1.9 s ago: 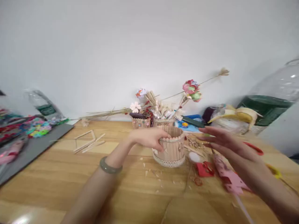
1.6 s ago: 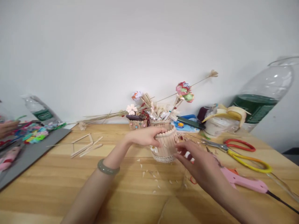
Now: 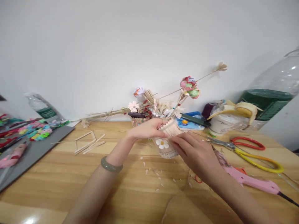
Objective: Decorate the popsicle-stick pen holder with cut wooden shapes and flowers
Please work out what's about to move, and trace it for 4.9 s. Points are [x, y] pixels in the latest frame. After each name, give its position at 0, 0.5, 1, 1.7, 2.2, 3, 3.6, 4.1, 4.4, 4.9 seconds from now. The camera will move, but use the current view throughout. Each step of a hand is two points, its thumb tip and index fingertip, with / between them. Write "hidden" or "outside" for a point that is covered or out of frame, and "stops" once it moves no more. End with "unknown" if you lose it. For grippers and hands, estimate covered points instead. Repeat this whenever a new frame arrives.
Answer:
round popsicle-stick pen holder with lace trim: [168, 139] [167, 140] [170, 138] [175, 133] [184, 131] [183, 128] [188, 129] [185, 133] [187, 132] [189, 132]
left hand: [170, 138]/[177, 132] [168, 136]/[172, 132] [168, 137]/[177, 129] [173, 138]/[184, 130] [177, 138]/[184, 129] [187, 131]/[185, 121] [195, 135]/[196, 125] [193, 135]/[189, 123] [192, 133]/[187, 121] [189, 126]/[182, 116]
right hand: [175, 144]/[171, 142] [184, 137]/[182, 140] [192, 140]/[187, 139] [192, 137]/[190, 142] [194, 137]/[194, 125] [192, 140]/[202, 124] [204, 140]/[201, 137] [204, 137]/[202, 136] [210, 135]/[205, 134] [237, 137]/[236, 150]

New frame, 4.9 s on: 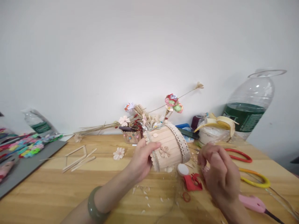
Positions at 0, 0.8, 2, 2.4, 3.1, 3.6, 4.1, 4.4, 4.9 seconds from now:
round popsicle-stick pen holder with lace trim: [166, 147] [162, 143] [155, 156] [157, 151] [178, 140] [172, 140] [164, 139] [160, 141] [158, 138]
left hand: [164, 142]/[162, 131] [164, 142]/[162, 131] [152, 128]/[163, 142] [164, 141]/[161, 146] [135, 115]/[139, 118] [163, 152]/[163, 136] [160, 151]/[160, 134] [161, 151]/[157, 134] [166, 156]/[143, 136]
right hand: [207, 151]/[206, 164] [189, 152]/[185, 154] [250, 138]/[263, 166] [175, 158]/[172, 142] [199, 153]/[180, 133] [182, 157]/[174, 135] [177, 149]/[175, 137] [176, 151]/[179, 148] [172, 155]/[171, 158]

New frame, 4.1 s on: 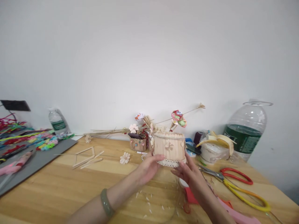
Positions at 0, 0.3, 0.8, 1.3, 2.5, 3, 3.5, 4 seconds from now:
round popsicle-stick pen holder with lace trim: [169, 148] [166, 149] [164, 147] [165, 148] [162, 152] [166, 152] [168, 152] [165, 150]
left hand: [166, 157]/[166, 144] [166, 157]/[163, 143] [171, 162]/[150, 143] [168, 160]/[154, 143] [170, 164]/[154, 151] [167, 162]/[157, 150] [167, 161]/[159, 149] [172, 165]/[156, 149]
right hand: [181, 158]/[178, 148] [179, 160]/[182, 157] [176, 163]/[174, 165] [189, 159]/[190, 167] [177, 164]/[177, 161] [205, 161]/[210, 174] [191, 163]/[189, 161] [182, 167]/[180, 170]

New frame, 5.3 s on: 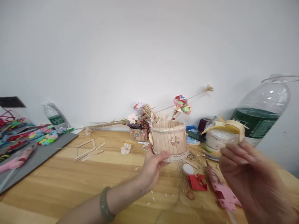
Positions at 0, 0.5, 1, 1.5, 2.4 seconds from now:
round popsicle-stick pen holder with lace trim: [169, 141] [174, 143] [183, 142] [178, 148] [166, 153]
left hand: [171, 151]/[159, 139] [162, 153]/[169, 153] [164, 162]/[155, 133] [165, 148]/[167, 135] [156, 141]/[157, 140]
right hand: [235, 153]/[242, 149] [200, 147]/[193, 138] [201, 149]/[199, 138] [199, 156]/[194, 141] [166, 164]/[186, 135]

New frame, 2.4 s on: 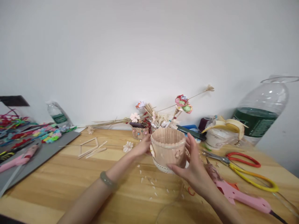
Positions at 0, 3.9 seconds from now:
scissors with red and yellow handles: [234, 165] [262, 155]
left hand: [159, 139]/[160, 138] [201, 135]/[202, 139]
right hand: [169, 161]/[188, 133] [268, 153]/[262, 152]

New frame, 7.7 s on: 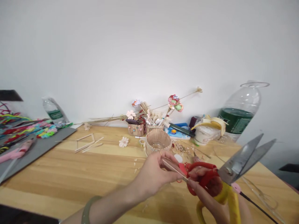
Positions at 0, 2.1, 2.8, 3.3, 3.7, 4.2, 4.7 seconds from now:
scissors with red and yellow handles: [224, 180] [221, 168] [198, 179] [198, 179] [199, 181] [199, 182] [199, 184]
wide flat wooden craft stick: [177, 170] [187, 153] [187, 146] [186, 146] [186, 147] [189, 147] [188, 149]
left hand: [188, 179]/[176, 164] [187, 155]/[183, 159] [187, 152]/[181, 157] [188, 152]/[182, 158] [187, 153]/[181, 158] [190, 155]/[184, 158] [188, 157]/[185, 165]
right hand: [189, 178]/[194, 180] [203, 171]/[199, 178] [186, 186]/[179, 172] [186, 187]/[180, 173] [188, 184]/[182, 174] [187, 194]/[183, 182] [189, 195]/[183, 184]

